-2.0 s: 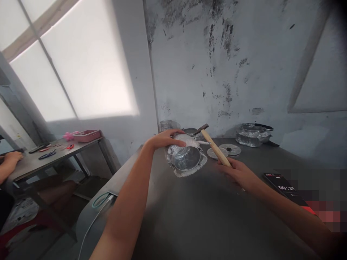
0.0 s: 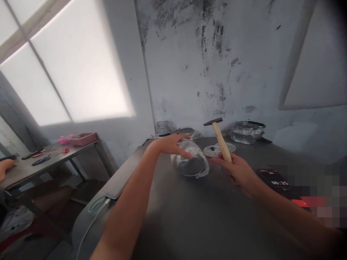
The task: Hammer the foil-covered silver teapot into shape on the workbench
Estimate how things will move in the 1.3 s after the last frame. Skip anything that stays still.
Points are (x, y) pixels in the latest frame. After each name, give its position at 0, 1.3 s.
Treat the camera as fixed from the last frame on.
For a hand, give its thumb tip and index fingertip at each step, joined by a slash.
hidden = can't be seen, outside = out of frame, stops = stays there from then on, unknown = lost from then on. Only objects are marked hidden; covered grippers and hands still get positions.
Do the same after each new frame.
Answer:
foil-covered silver teapot: (191, 159) (176, 162)
left hand: (192, 158)/(192, 139) (183, 152)/(181, 144)

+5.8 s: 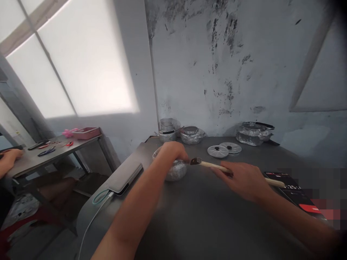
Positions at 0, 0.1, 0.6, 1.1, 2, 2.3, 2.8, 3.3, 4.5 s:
foil-covered silver teapot: (175, 167) (175, 165) (183, 161) (183, 164) (184, 164) (184, 164) (186, 164) (193, 163) (191, 163)
wooden-handled hammer: (221, 169) (222, 170) (220, 178) (219, 177) (218, 179) (218, 178) (225, 179) (234, 181) (232, 179)
left hand: (193, 163)/(180, 158) (187, 167)/(180, 160) (196, 164)/(186, 161) (201, 166)/(192, 161) (199, 167)/(193, 160) (200, 168)/(193, 160) (205, 161)/(187, 155) (215, 156)/(193, 154) (215, 158)/(190, 147)
right hand: (213, 168)/(229, 178) (213, 169)/(230, 179) (208, 181)/(225, 185) (208, 182)/(224, 183) (207, 184)/(223, 184) (207, 183)/(224, 185) (218, 183)/(230, 182) (226, 184)/(236, 178) (223, 181)/(237, 177)

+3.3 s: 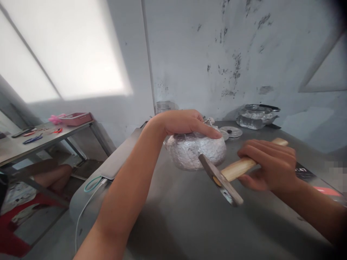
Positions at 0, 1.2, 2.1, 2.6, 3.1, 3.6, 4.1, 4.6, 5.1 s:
foil-covered silver teapot: (195, 147) (193, 147) (194, 147) (193, 147) (192, 146) (194, 148) (189, 144) (182, 148) (182, 147)
wooden-handled hammer: (241, 166) (239, 163) (237, 164) (243, 159) (242, 162) (239, 165) (244, 155) (240, 143) (232, 144)
left hand: (224, 138)/(195, 137) (223, 140)/(193, 128) (221, 141)/(193, 129) (220, 139)/(191, 128) (220, 138)/(191, 127) (221, 138)/(192, 127) (213, 138)/(189, 129) (194, 127)/(182, 135) (173, 136)/(176, 132)
right hand: (232, 170)/(243, 162) (228, 165)/(244, 161) (225, 167)/(241, 163) (232, 163)/(247, 159) (231, 165)/(244, 161) (227, 168)/(240, 163) (238, 157)/(249, 157) (236, 145)/(247, 152) (225, 146)/(241, 155)

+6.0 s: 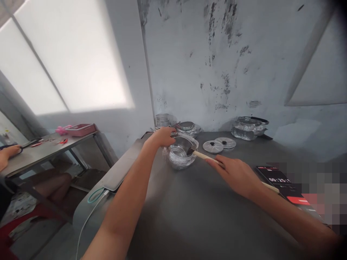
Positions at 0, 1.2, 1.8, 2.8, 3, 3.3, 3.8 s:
wooden-handled hammer: (218, 163) (208, 169) (208, 179) (210, 180) (211, 178) (211, 182) (210, 182)
right hand: (209, 161)/(219, 171) (210, 174)/(206, 180) (213, 191)/(208, 180) (215, 191)/(213, 181) (215, 190)/(214, 180) (215, 193)/(212, 181) (217, 192)/(210, 179)

